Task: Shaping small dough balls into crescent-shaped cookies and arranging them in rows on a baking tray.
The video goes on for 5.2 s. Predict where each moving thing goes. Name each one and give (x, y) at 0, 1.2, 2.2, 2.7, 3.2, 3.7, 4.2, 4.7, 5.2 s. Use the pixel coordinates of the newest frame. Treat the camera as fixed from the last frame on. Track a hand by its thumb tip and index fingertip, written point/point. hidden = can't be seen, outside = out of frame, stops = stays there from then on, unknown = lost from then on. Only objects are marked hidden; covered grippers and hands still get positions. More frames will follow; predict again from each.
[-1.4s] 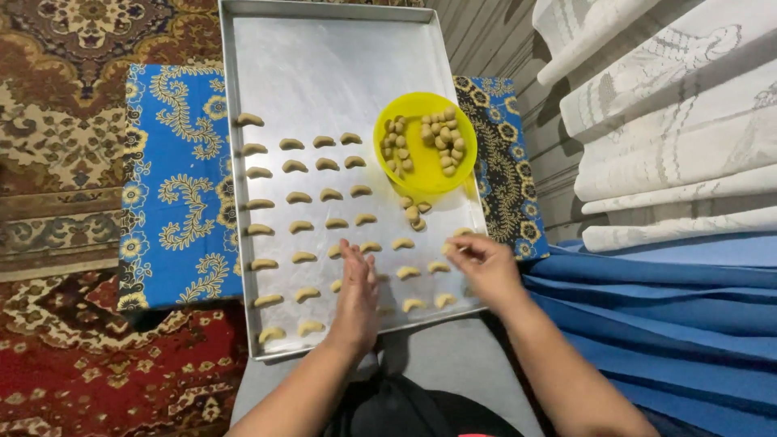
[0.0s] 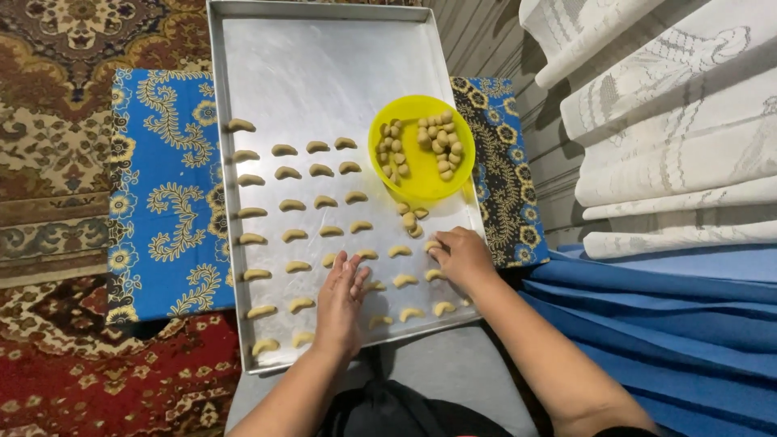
left hand: (346, 264)/(341, 255) (346, 268)/(384, 245) (356, 285)/(417, 263) (332, 279)/(385, 259) (348, 283)/(407, 262) (351, 414)/(360, 302) (338, 284)/(386, 260) (351, 283)/(401, 262) (347, 370)/(368, 274)
right hand: (433, 252)/(437, 236) (345, 306)/(351, 242) (369, 332)/(398, 239) (352, 396)/(370, 295) (369, 334)/(400, 242) (359, 316)/(390, 248) (365, 302)/(392, 246) (370, 328)/(395, 237) (366, 326)/(396, 238)

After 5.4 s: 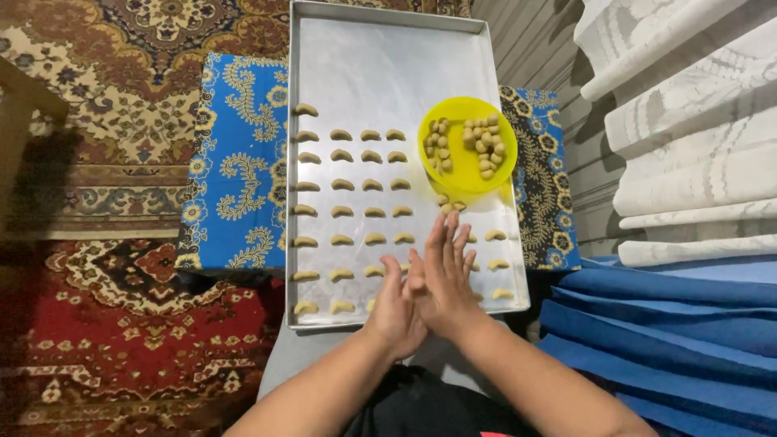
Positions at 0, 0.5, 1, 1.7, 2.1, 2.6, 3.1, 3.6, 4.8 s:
small dough piece: hidden hidden hidden hidden hidden hidden hidden (419, 302) (432, 291)
left hand: (384, 257)/(435, 243) (382, 256)/(423, 234) (385, 253)/(440, 232) (380, 255)/(438, 234) (388, 254)/(437, 241) (399, 264)/(436, 226) (383, 257)/(431, 238) (376, 230)/(455, 231) (396, 259)/(391, 239)
right hand: (402, 282)/(441, 219) (396, 341)/(414, 256) (414, 300)/(431, 222) (398, 301)/(432, 237) (402, 296)/(432, 231) (421, 286)/(447, 223) (380, 344)/(422, 250) (401, 302)/(431, 217) (430, 294)/(424, 279)

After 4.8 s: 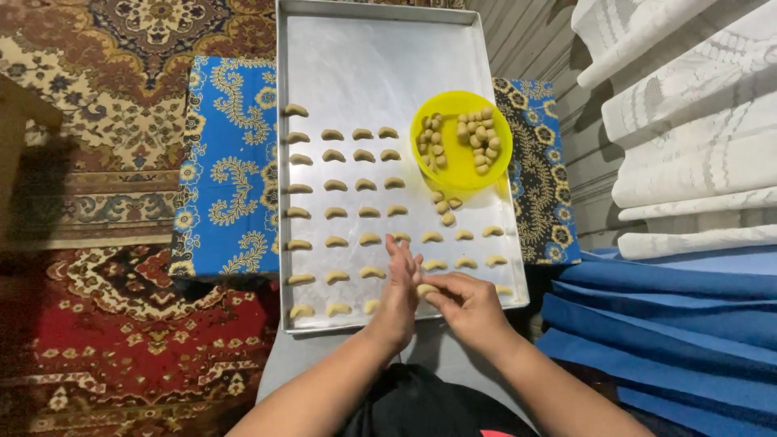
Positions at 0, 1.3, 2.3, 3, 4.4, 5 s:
small dough piece: (426, 290) (485, 212) stops
left hand: (390, 258)/(386, 238) (383, 241)/(389, 238) (375, 240)/(381, 234) (358, 243)/(414, 243) (404, 261)/(440, 246) (402, 266)/(425, 241)
right hand: (426, 292)/(420, 278) (491, 219)/(488, 209) (457, 221)/(452, 219) (383, 361)/(380, 266) (398, 286)/(438, 226) (390, 333)/(418, 253)

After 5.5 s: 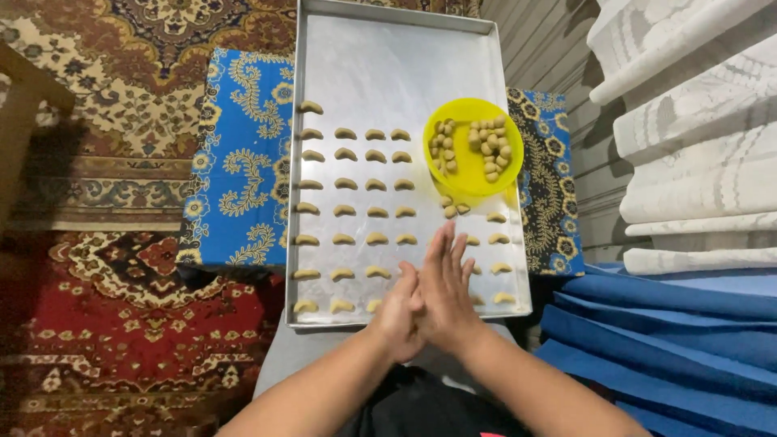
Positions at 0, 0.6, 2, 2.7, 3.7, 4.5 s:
left hand: (413, 266)/(430, 248) (398, 317)/(428, 240) (399, 257)/(449, 250) (385, 254)/(434, 238) (389, 255)/(436, 241) (380, 253)/(409, 243)
right hand: (400, 300)/(437, 235) (403, 331)/(432, 245) (408, 289)/(443, 231) (398, 331)/(421, 252) (406, 316)/(431, 237) (421, 303)/(418, 283)

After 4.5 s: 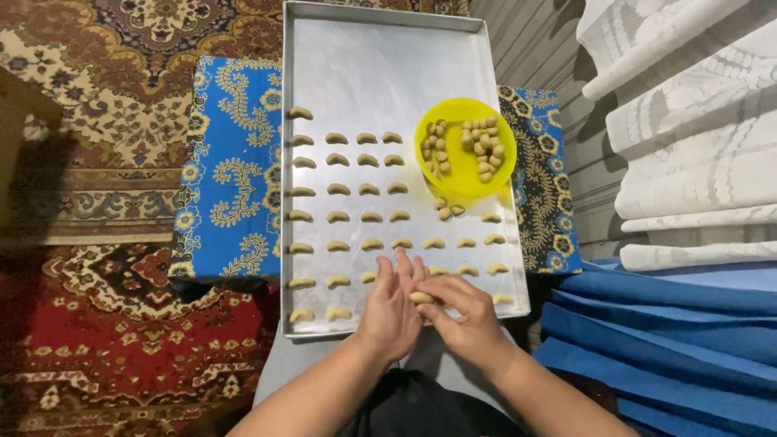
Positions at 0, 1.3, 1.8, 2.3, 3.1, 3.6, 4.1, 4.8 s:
small dough piece: (420, 297) (441, 231) (441, 226) (428, 216) stops
small dough piece: (456, 209) (456, 209) (456, 209) (456, 209) (456, 209) (458, 213) (399, 290) hidden
left hand: (376, 259)/(405, 247) (355, 246)/(355, 236) (368, 249)/(366, 239) (365, 249)/(364, 240) (364, 246)/(365, 238) (366, 245)/(369, 237) (385, 247)/(423, 251) (391, 264)/(447, 255)
right hand: (419, 308)/(415, 289) (442, 238)/(446, 230) (443, 232)/(447, 225) (432, 222)/(435, 217) (450, 227)/(463, 212) (453, 224)/(466, 220) (401, 296)/(399, 267) (407, 303)/(440, 244)

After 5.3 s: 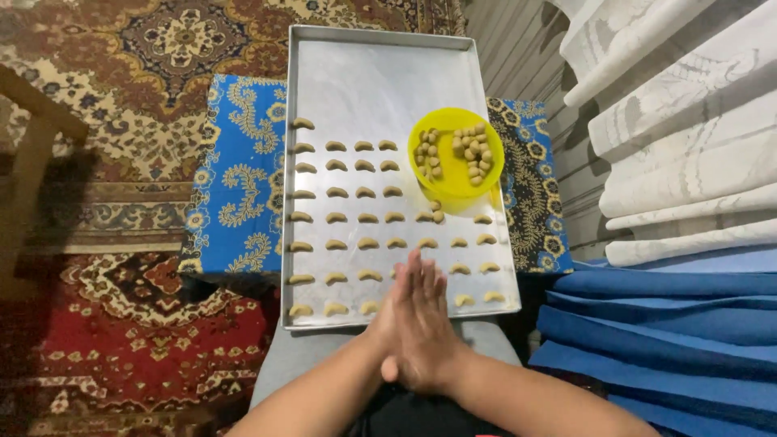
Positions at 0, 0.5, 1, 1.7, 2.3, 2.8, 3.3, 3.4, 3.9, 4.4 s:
left hand: (386, 314)/(418, 254) (400, 268)/(442, 263) (402, 268)/(441, 256) (405, 294)/(439, 273) (395, 266)/(442, 257) (384, 273)/(435, 250) (379, 315)/(417, 253) (373, 265)/(425, 256) (376, 266)/(431, 249) (373, 263)/(425, 240)
right hand: (392, 324)/(426, 253) (405, 291)/(439, 240) (391, 346)/(425, 257) (401, 318)/(439, 239) (405, 324)/(432, 251) (402, 315)/(436, 241) (390, 348)/(420, 259) (389, 355)/(414, 265) (396, 311)/(431, 241) (392, 317)/(424, 247)

